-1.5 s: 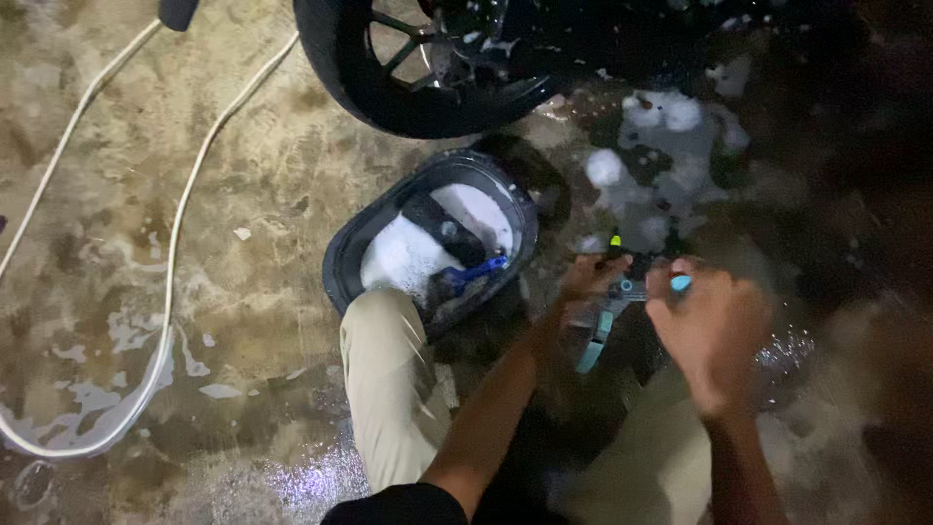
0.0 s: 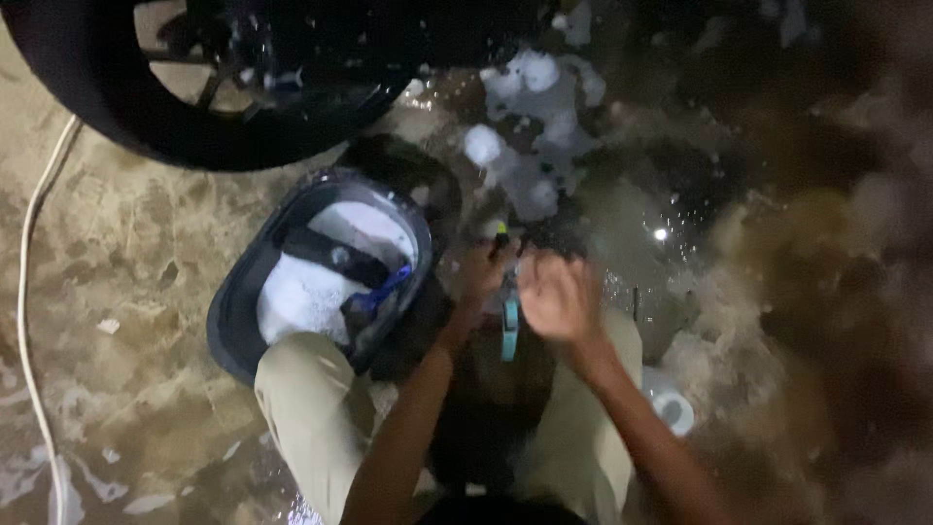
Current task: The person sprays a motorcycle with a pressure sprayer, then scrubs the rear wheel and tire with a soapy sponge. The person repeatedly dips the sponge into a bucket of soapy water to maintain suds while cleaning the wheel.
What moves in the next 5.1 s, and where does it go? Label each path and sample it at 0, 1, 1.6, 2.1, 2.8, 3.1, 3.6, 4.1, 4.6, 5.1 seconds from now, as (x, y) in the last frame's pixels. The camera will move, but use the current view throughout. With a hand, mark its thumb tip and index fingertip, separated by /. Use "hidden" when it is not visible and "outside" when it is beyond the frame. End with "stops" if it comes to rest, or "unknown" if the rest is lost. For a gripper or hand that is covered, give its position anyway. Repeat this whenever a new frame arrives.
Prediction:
translucent pump sprayer with turquoise cap: (507, 292) (500, 281) (803, 258) hidden hidden hidden hidden hidden outside (890, 203)
left hand: (511, 251)/(499, 262) (499, 233)/(503, 243) (641, 143)/(654, 171) (735, 154)/(734, 121) (750, 5)/(754, 73) outside/(821, 13) unknown
right hand: (526, 263)/(532, 295) (513, 291)/(502, 299) outside unknown

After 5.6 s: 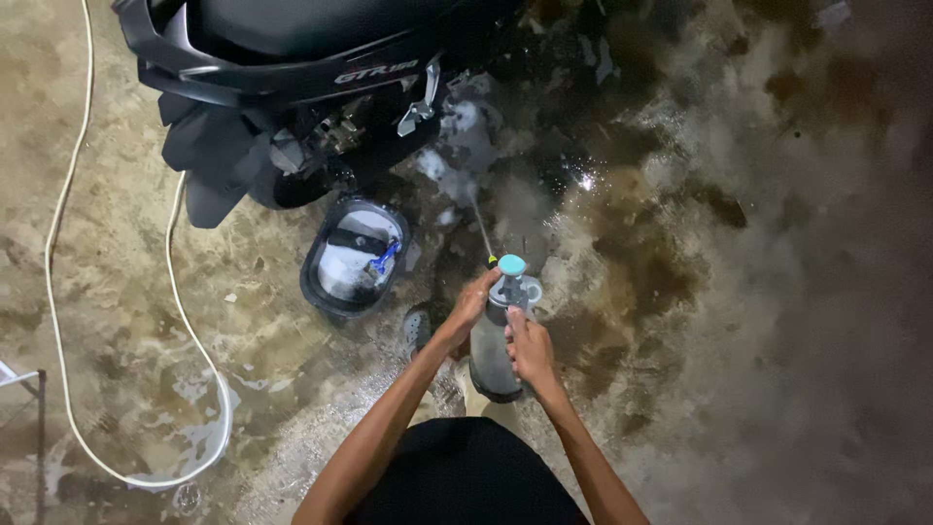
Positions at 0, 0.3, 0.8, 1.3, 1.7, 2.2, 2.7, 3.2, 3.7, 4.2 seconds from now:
translucent pump sprayer with turquoise cap: (500, 331) (501, 332) (480, 343) (484, 351) (490, 352) (491, 344) (502, 311) (563, 231) (572, 212) (578, 213)
left hand: (491, 273)/(501, 273) (490, 279)/(503, 274) (457, 295)/(474, 284) (456, 303)/(475, 285) (466, 296)/(481, 277) (474, 277)/(488, 267) (491, 254)/(501, 238) (530, 187)/(547, 187) (534, 171)/(552, 181) (533, 180)/(549, 186)
right hand: (515, 309)/(508, 339) (511, 310)/(507, 341) (487, 326)/(488, 352) (489, 332)/(490, 358) (497, 326)/(496, 356) (502, 315)/(498, 344) (520, 281)/(515, 313) (570, 210)/(569, 242) (573, 185)/(578, 217) (581, 183)/(588, 216)

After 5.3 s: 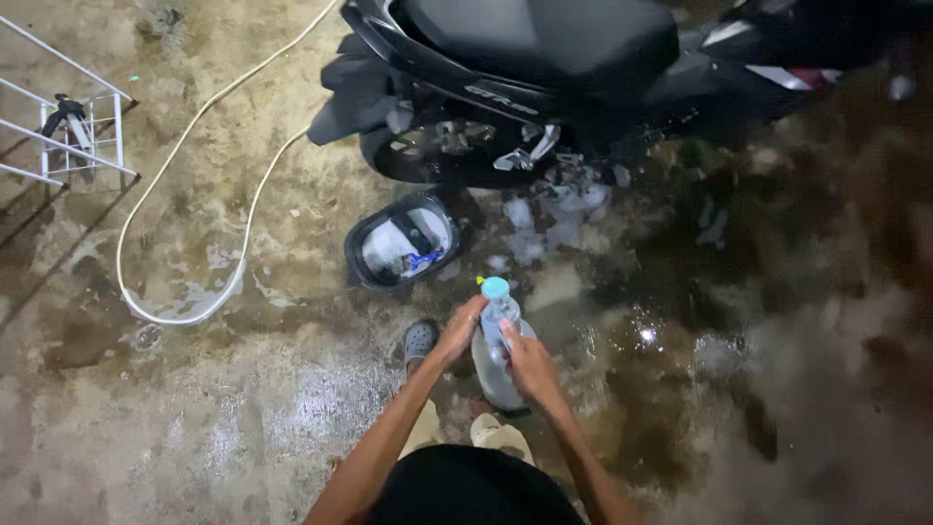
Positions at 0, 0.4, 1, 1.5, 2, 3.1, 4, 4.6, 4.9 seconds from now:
translucent pump sprayer with turquoise cap: (500, 344) (486, 345) (402, 330) (385, 279) (380, 245) (398, 307) (445, 347) (464, 356) (465, 357)
left hand: (482, 296)/(496, 301) (472, 309)/(486, 297) (392, 295)/(404, 291) (366, 258)/(387, 258) (365, 222)/(382, 222) (376, 275)/(391, 262) (419, 304)/(408, 299) (465, 341)/(451, 324) (461, 329)/(448, 308)
right hand: (508, 325)/(506, 357) (487, 326)/(491, 360) (404, 315)/(412, 347) (379, 272)/(396, 309) (372, 229)/(385, 262) (392, 291)/(409, 325) (464, 325)/(476, 354) (476, 342)/(485, 370) (474, 349)/(491, 371)

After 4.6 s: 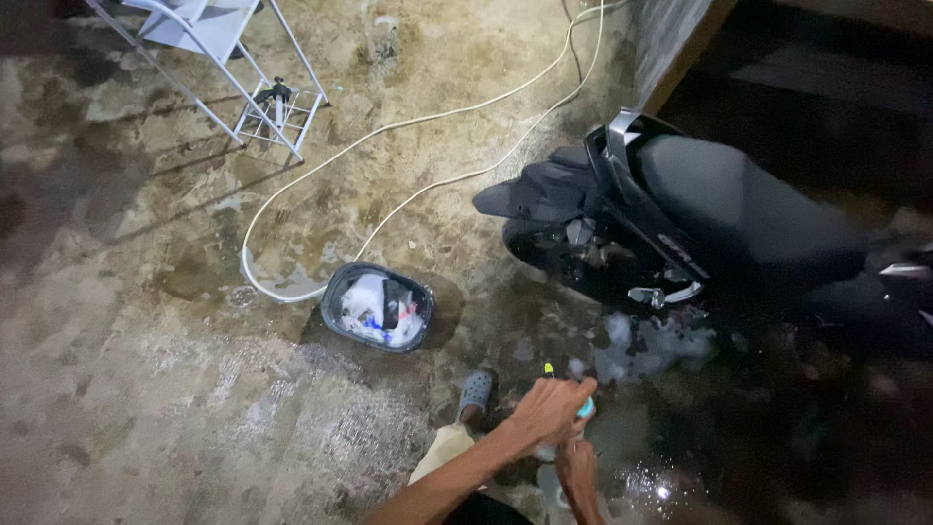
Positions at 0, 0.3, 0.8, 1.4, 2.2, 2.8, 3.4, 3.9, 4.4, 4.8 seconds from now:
translucent pump sprayer with turquoise cap: (563, 430) (567, 430) (576, 419) (578, 428) (566, 428) (552, 431) (550, 436) (532, 402) (493, 362) (482, 375)
left hand: (588, 416)/(580, 397) (598, 404)/(593, 384) (625, 410)/(625, 393) (606, 399)/(576, 366) (584, 379)/(589, 382) (578, 380)/(583, 388) (585, 384)/(586, 392) (563, 358)/(563, 374) (518, 314)/(523, 333) (498, 320)/(506, 345)
right hand: (564, 421)/(560, 451) (560, 428)/(566, 454) (580, 412)/(577, 426) (582, 421)/(573, 443) (584, 421)/(563, 440) (565, 427)/(543, 443) (561, 429)/(536, 441) (546, 404)/(519, 417) (510, 361)/(489, 377) (495, 362)/(478, 388)

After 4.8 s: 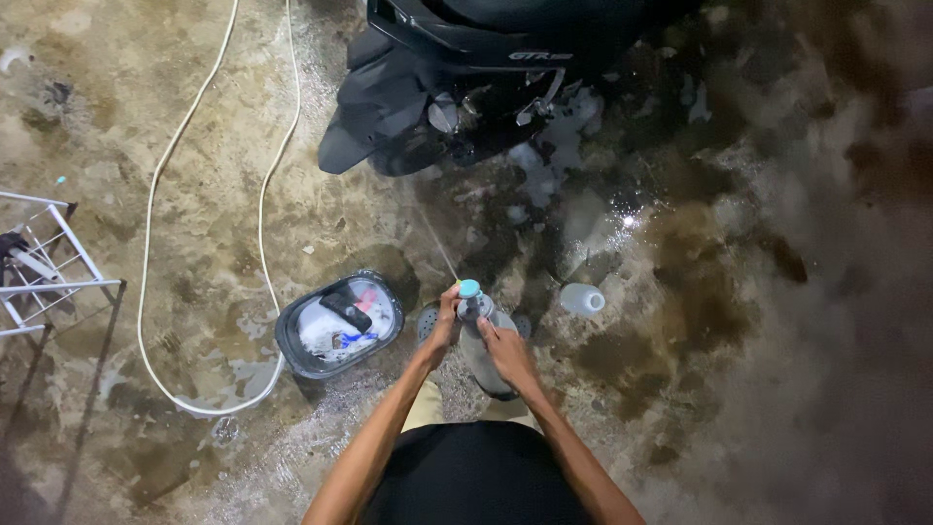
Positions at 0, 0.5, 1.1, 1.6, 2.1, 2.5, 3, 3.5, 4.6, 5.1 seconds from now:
translucent pump sprayer with turquoise cap: (485, 340) (498, 324) (502, 321) (495, 330) (494, 334) (503, 327) (503, 321) (492, 328) (502, 317) (500, 315)
left hand: (452, 289)/(477, 295) (503, 273)/(503, 289) (503, 263)/(506, 274) (467, 272)/(484, 278) (487, 278)/(496, 282) (514, 275)/(506, 290) (497, 272)/(496, 286) (481, 269)/(491, 276) (511, 261)/(505, 283) (510, 259)/(506, 274)
right hand: (484, 321)/(491, 347) (514, 315)/(502, 341) (513, 311)/(504, 335) (497, 310)/(496, 338) (498, 317)/(494, 342) (517, 322)/(504, 341) (511, 313)/(504, 332) (496, 310)/(493, 336) (513, 307)/(499, 331) (510, 302)/(494, 327)

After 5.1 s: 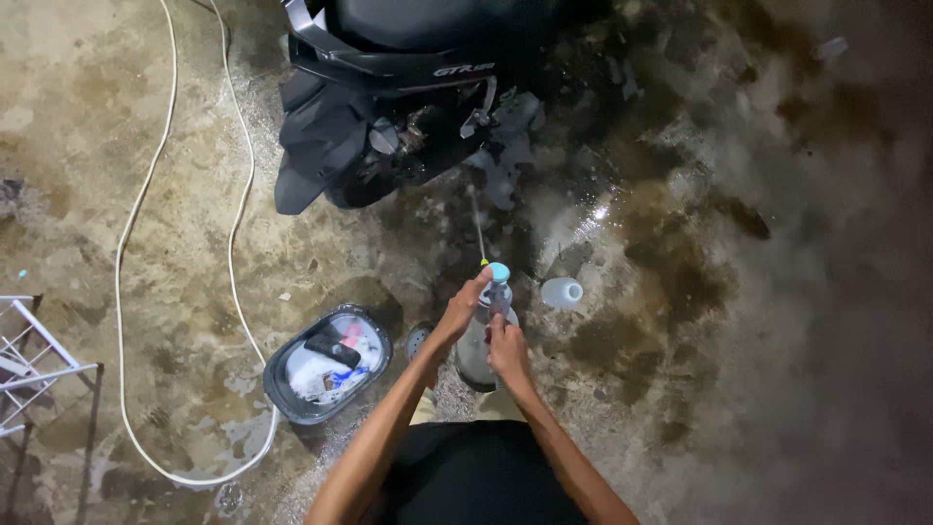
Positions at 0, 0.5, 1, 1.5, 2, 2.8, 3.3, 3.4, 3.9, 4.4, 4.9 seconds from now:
translucent pump sprayer with turquoise cap: (488, 328) (479, 326) (482, 335) (473, 323) (370, 299) (183, 229) (83, 78) (81, 59) (139, 47) (177, 61) (205, 68)
left hand: (483, 273)/(485, 286) (448, 285)/(464, 283) (446, 283)/(470, 292) (467, 303)/(447, 297) (373, 303)/(343, 309) (210, 258)/(214, 251) (113, 102)/(122, 105) (116, 93)/(126, 102) (152, 87)/(147, 89) (146, 94)/(165, 85) (194, 97)/(201, 90)
right hand: (497, 313)/(488, 340) (481, 315)/(485, 339) (475, 314)/(482, 344) (469, 341)/(486, 344) (385, 315)/(393, 316) (199, 231)/(205, 253) (61, 40)/(102, 27) (55, 14)/outside (125, 13)/(149, 23) (133, 33)/(159, 50) (168, 42)/(191, 54)

